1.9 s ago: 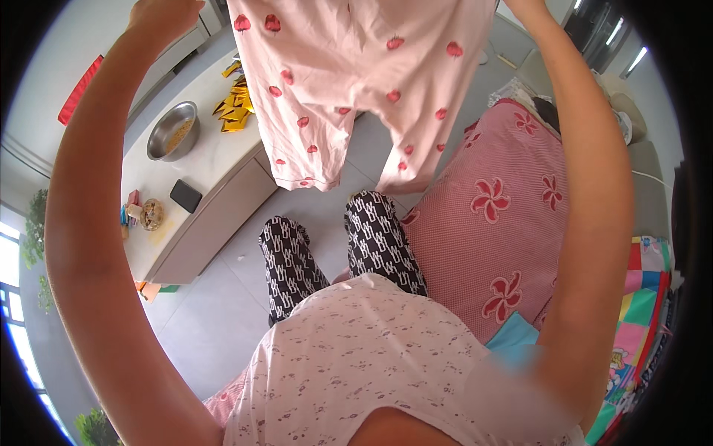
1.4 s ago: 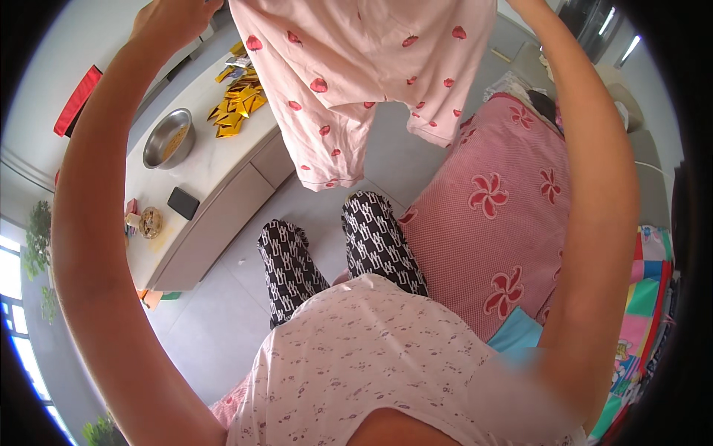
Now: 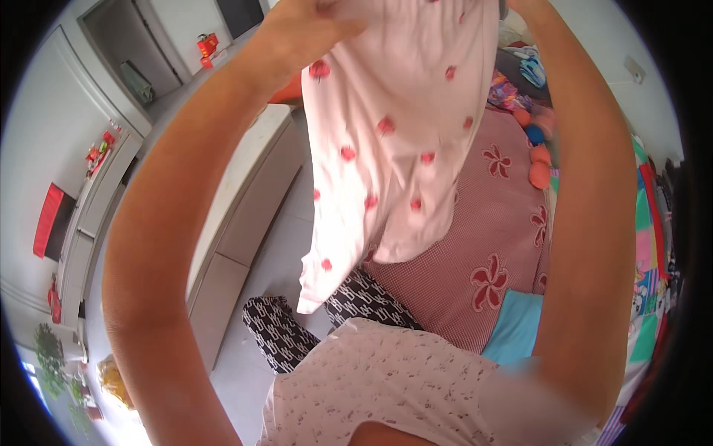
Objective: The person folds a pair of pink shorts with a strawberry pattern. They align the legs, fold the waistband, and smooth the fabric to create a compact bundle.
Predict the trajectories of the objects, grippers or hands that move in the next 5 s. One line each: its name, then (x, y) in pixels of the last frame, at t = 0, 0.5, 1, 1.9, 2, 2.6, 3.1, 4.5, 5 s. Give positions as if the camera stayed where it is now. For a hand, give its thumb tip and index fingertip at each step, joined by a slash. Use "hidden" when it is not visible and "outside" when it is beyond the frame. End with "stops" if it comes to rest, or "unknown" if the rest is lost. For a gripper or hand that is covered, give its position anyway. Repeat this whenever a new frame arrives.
pink strawberry-patterned shorts: (396, 145) (506, 167) (456, 235) (451, 257) (451, 258) (451, 257) (447, 257) (443, 252) (437, 257)
left hand: (368, 9)/outside (448, 292)/(472, 220) (388, 325)/(396, 316) (384, 328)/(394, 324) (378, 332)/(389, 328) (365, 313)/(376, 304) (354, 322)/(369, 314) (316, 295)/(319, 288) (319, 294)/(321, 287)
right hand: outside (642, 180)/(635, 176) (494, 322)/(494, 320) (467, 366)/(466, 362) (459, 367)/(457, 362) (474, 335)/(472, 337) (447, 366)/(452, 360) (449, 332)/(446, 325) (441, 354)/(439, 349)

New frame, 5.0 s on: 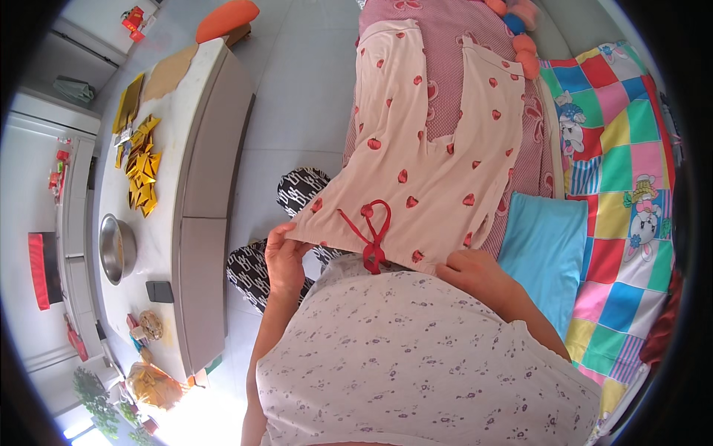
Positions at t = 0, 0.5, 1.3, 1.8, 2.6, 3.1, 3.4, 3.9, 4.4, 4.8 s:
pink strawberry-patterned shorts: (427, 162) (428, 162) (402, 149) (402, 149) (377, 180) (364, 198) (361, 211) (298, 260) (281, 297) (264, 308)
left hand: (296, 232)/(295, 224) (314, 248)/(308, 225) (365, 239)/(363, 205) (355, 244)/(351, 204) (274, 292)/(230, 255) (258, 326)/(225, 298) (265, 331)/(243, 311) (130, 380)/(98, 359) outside outside
right hand: (452, 281)/(449, 275) (463, 287)/(454, 284) (387, 228)/(384, 223) (374, 228)/(373, 222) (392, 228)/(382, 214) (476, 154)/(480, 153) (490, 118)/(492, 120) (505, 133)/(507, 132) (355, 148)/(364, 142) (321, 164)/(326, 159)

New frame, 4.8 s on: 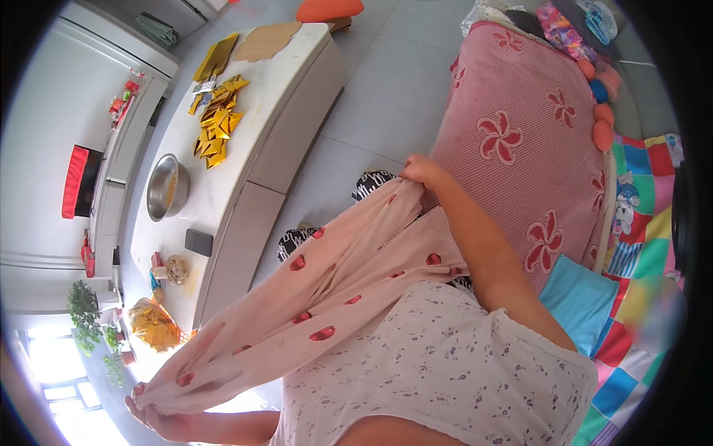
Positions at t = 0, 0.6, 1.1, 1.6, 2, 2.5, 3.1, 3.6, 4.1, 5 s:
pink strawberry-patterned shorts: (312, 290) (315, 286) (307, 289) (329, 275) (334, 270) (333, 268) (342, 265) (336, 266) (332, 268) (335, 275)
left hand: (138, 403)/(127, 389) (152, 369)/(141, 355) (159, 380)/(148, 369) (163, 375)/(150, 360) (164, 366)/(153, 353) (171, 372)/(157, 361) (182, 359)/(168, 350) (179, 363)/(164, 356) (179, 366)/(166, 358) (199, 349)/(186, 342)
right hand: (398, 174)/(404, 170) (464, 178)/(462, 171) (396, 165)/(395, 174) (469, 185)/(469, 176) (445, 172)/(438, 156) (413, 149)/(414, 145) (453, 175)/(452, 174) (457, 150)/(455, 148) (464, 122)/(463, 127) (446, 145)/(447, 144)

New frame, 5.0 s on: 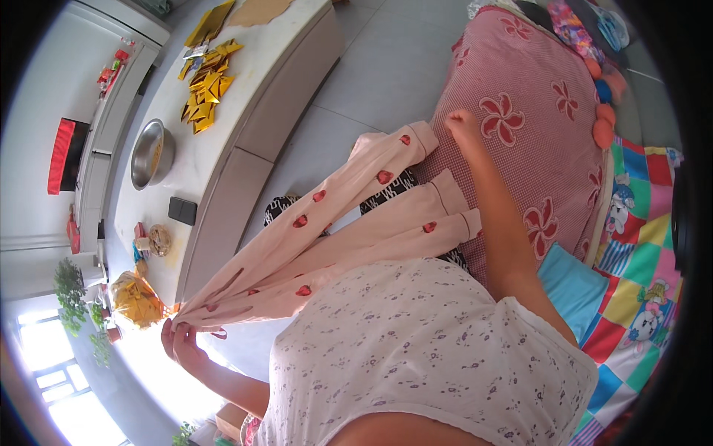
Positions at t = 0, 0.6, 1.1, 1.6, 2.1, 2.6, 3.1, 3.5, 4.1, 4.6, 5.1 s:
pink strawberry-patterned shorts: (323, 248) (325, 250) (329, 249) (333, 245) (330, 245) (322, 248) (324, 224) (324, 228) (313, 229) (311, 215) (286, 229)
left hand: (182, 327)/(168, 319) (180, 332)/(166, 324) (176, 327)/(161, 321) (176, 326)/(162, 320) (179, 326)/(169, 319) (179, 330)/(165, 325) (178, 342)/(165, 338) (179, 342)/(166, 336) (175, 349)/(164, 346) (162, 338)/(151, 335) (155, 314)/(144, 306)
right hand: (444, 120)/(445, 119) (464, 204)/(471, 198) (496, 199)/(494, 192) (512, 185)/(513, 178) (500, 188)/(498, 171) (520, 163)/(519, 160) (430, 114)/(430, 115) (408, 132)/(410, 131) (398, 139)/(400, 138) (489, 96)/(490, 87) (542, 50)/(543, 46)

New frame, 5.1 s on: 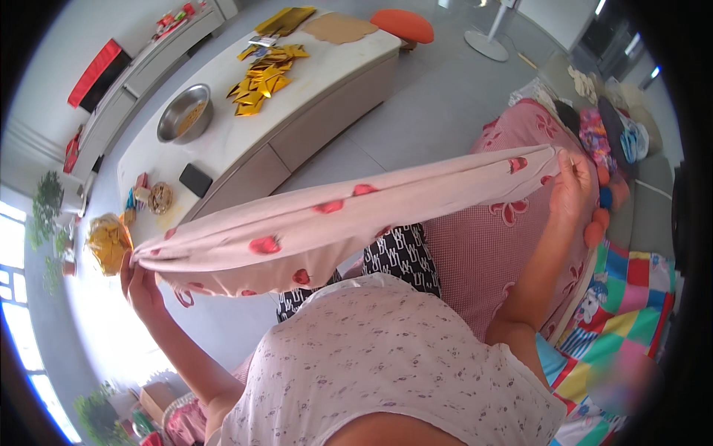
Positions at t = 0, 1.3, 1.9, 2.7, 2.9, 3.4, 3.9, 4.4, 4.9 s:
pink strawberry-patterned shorts: (329, 226) (298, 206) (336, 238) (356, 237) (344, 238) (340, 238) (333, 232) (351, 253) (351, 259)
left hand: (138, 262)/(129, 248) (149, 203)/(149, 198) (198, 289)/(196, 283) (216, 295)/(216, 294) (216, 289)/(219, 286) (199, 282)/(207, 273) (171, 281)/(170, 263) (223, 306)/(221, 292) (231, 300)/(236, 294)
right hand: (564, 155)/(565, 152) (533, 129)/(533, 125) (495, 232)/(492, 223) (484, 248)/(482, 245) (475, 248)/(469, 248) (477, 227)/(468, 223) (513, 218)/(507, 204) (506, 252)/(500, 241) (519, 254)/(515, 248)

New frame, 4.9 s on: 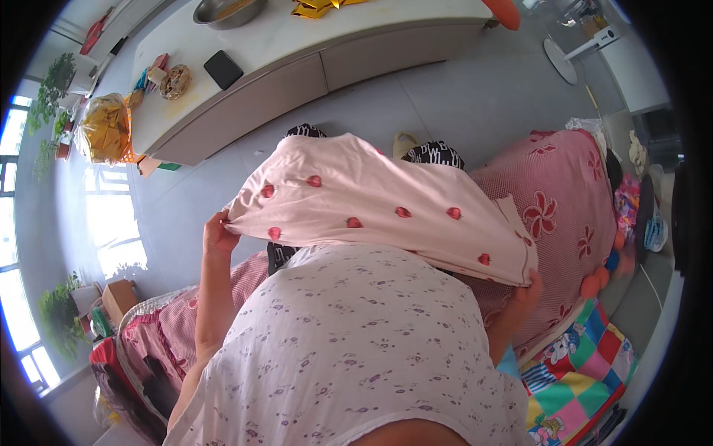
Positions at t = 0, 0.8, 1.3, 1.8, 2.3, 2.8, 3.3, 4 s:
pink strawberry-patterned shorts: (373, 206) (386, 209) (365, 202) (385, 208) (418, 213) (401, 233) (353, 193) (362, 189)
left hand: (225, 211)/(232, 205) (260, 178)/(266, 181) (208, 174)/(205, 169) (222, 182)/(214, 180) (400, 189)/(407, 152) (447, 238)/(460, 219) (453, 244)/(488, 203) (456, 247)/(459, 230)
right hand: (530, 271)/(527, 263) (527, 276)/(518, 270) (498, 252)/(498, 257) (511, 252)/(508, 241) (509, 292)/(506, 259) (507, 293)/(507, 285) (491, 268)/(500, 216) (502, 242)/(512, 223)

